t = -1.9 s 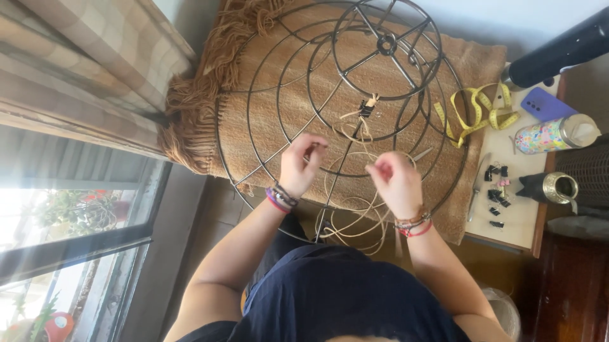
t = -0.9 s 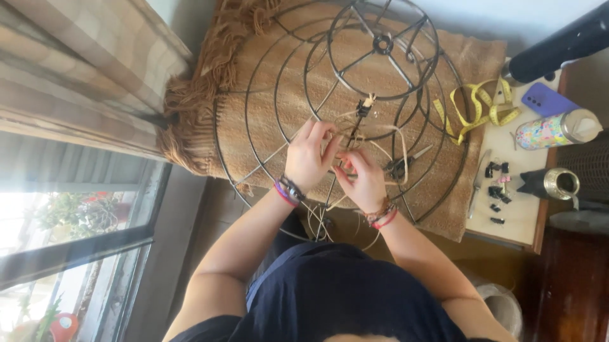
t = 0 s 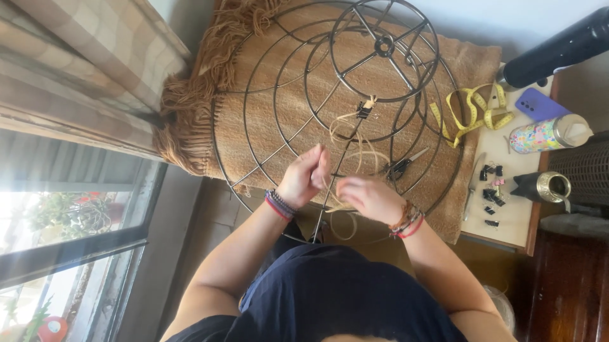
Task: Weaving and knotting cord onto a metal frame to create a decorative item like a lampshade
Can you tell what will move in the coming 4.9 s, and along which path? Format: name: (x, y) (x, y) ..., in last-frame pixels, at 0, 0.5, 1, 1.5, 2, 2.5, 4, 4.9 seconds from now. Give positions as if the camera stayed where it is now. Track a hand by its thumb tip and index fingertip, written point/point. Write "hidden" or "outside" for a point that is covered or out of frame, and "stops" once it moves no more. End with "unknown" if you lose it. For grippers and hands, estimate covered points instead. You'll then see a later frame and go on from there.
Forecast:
tan cord: (354, 171) (357, 167) (343, 167) (350, 161) (350, 157) (360, 156) (363, 161) (357, 167)
left hand: (320, 147)/(325, 164) (339, 217)/(351, 224) (327, 139)/(324, 134) (336, 122)/(340, 121) (320, 132)/(329, 138) (319, 164)/(348, 168) (324, 150)/(330, 161) (313, 176)/(320, 192)
right hand: (342, 197)/(340, 196) (342, 182)/(330, 180) (342, 204)/(342, 209) (346, 199)/(345, 202) (346, 191)/(344, 190) (354, 208)/(355, 210) (389, 153)/(387, 154) (349, 204)/(347, 206)

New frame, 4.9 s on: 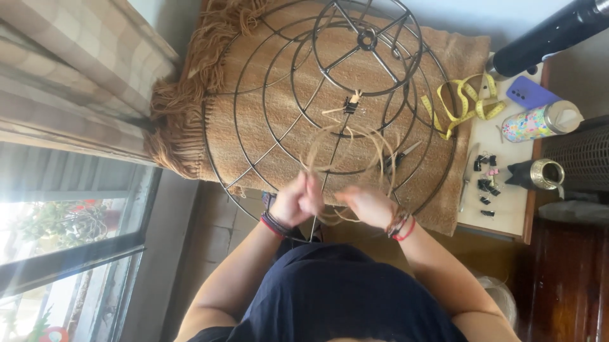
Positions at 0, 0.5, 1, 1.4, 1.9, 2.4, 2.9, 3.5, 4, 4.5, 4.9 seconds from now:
tan cord: (348, 161) (350, 162) (368, 141) (368, 144) (363, 136) (353, 166) (357, 157) (364, 153) (373, 152) (367, 161) (369, 164)
left hand: (304, 173)/(311, 188) (320, 176)/(333, 185) (302, 151)/(309, 161) (333, 175)/(353, 172) (329, 195)/(348, 176) (336, 212)/(333, 211) (335, 207)/(354, 187) (329, 191)/(335, 194) (320, 151)/(329, 166) (336, 213)/(344, 223) (332, 213)/(337, 221)
right hand: (342, 199)/(341, 201) (335, 191)/(329, 191) (342, 188)/(341, 172) (330, 199)/(333, 201) (330, 202)/(331, 211) (332, 202)/(329, 206) (337, 204)/(338, 212) (339, 199)/(332, 194) (345, 192)/(338, 188) (348, 181)/(331, 188) (352, 187)/(346, 180)

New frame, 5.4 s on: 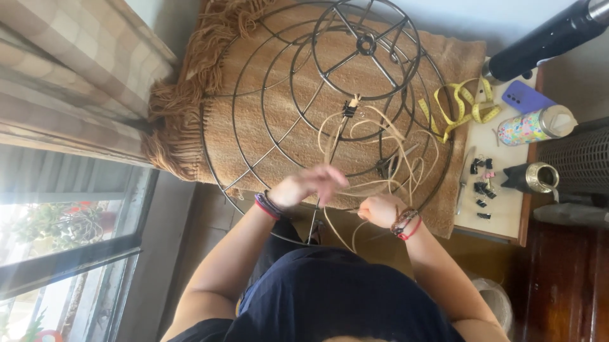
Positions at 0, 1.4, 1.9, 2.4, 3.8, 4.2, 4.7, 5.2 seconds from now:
tan cord: (369, 171) (359, 169) (359, 177) (344, 174) (334, 175) (318, 188) (297, 176) (301, 157)
large black binder clip: (349, 111) (349, 111) (349, 111) (349, 111) (349, 111) (349, 111) (351, 110) (412, 107)
left hand: (326, 181)/(345, 181) (252, 176)/(255, 183) (348, 204)/(349, 213) (326, 239)/(323, 245) (315, 181)/(331, 175) (309, 185)/(329, 177) (339, 125)/(335, 106) (334, 118)/(334, 121)
right hand: (361, 212)/(365, 220) (379, 173)/(382, 182) (357, 184)/(352, 182) (352, 183)/(339, 179) (339, 213)/(340, 220) (332, 220)/(332, 221) (364, 116)/(369, 98) (419, 114)/(416, 113)

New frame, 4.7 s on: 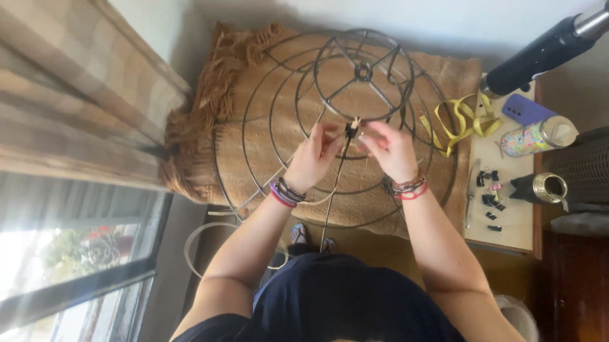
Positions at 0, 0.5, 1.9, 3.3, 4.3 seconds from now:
tan cord: (304, 195) (307, 177) (316, 183) (341, 179) (330, 178)
large black binder clip: (351, 131) (408, 127) (410, 94) stops
left hand: (341, 145)/(336, 128) (336, 139)/(336, 141) (350, 139)/(355, 115) (335, 145)/(337, 152) (208, 172)/(208, 172)
right hand: (364, 136)/(368, 119) (416, 131)/(413, 131) (366, 118)/(384, 129) (377, 132)/(395, 117) (375, 128)/(399, 137)

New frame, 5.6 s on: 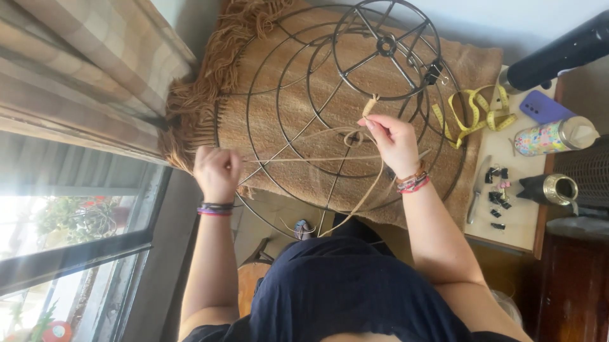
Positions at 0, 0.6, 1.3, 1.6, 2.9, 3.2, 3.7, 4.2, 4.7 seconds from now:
tan cord: (343, 157) (352, 156) (343, 164) (349, 161) (349, 165) (343, 151) (347, 163) (359, 161) (343, 157)
left hand: (233, 151)/(233, 167) (339, 134)/(343, 127) (297, 136)/(305, 102) (373, 122)/(377, 99) (351, 129)/(347, 126) (280, 119)/(284, 122) (298, 146)/(293, 143) (364, 126)/(361, 109) (340, 215)/(334, 215)
right hand: (366, 124)/(362, 120) (369, 122)/(364, 119) (386, 108)/(412, 97) (374, 103)/(397, 112) (366, 125)/(362, 120) (369, 126)/(364, 123) (386, 119)/(389, 117) (375, 104)/(398, 114) (360, 127)/(353, 125)

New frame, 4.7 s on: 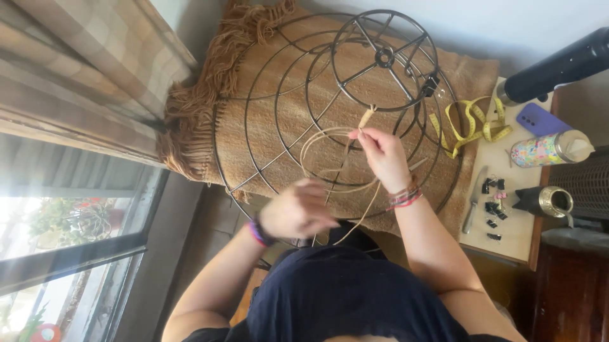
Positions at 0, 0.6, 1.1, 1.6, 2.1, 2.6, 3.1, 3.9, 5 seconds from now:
tan cord: (341, 166) (362, 168) (365, 166) (345, 157) (359, 172) (360, 165) (359, 162) (362, 155) (349, 156)
left hand: (337, 225)/(331, 224) (362, 133)/(359, 104) (360, 138)/(358, 121) (364, 250)/(351, 243) (362, 135)/(363, 111) (362, 144)/(362, 111) (361, 132)/(360, 116) (343, 147)/(343, 149) (337, 192)/(324, 207)
right hand: (359, 137)/(352, 134) (389, 132)/(397, 126) (371, 116)/(397, 126) (365, 137)/(355, 132) (366, 141)/(361, 136) (389, 124)/(401, 123) (374, 117)/(394, 124) (370, 144)/(365, 140) (362, 137)/(360, 137)

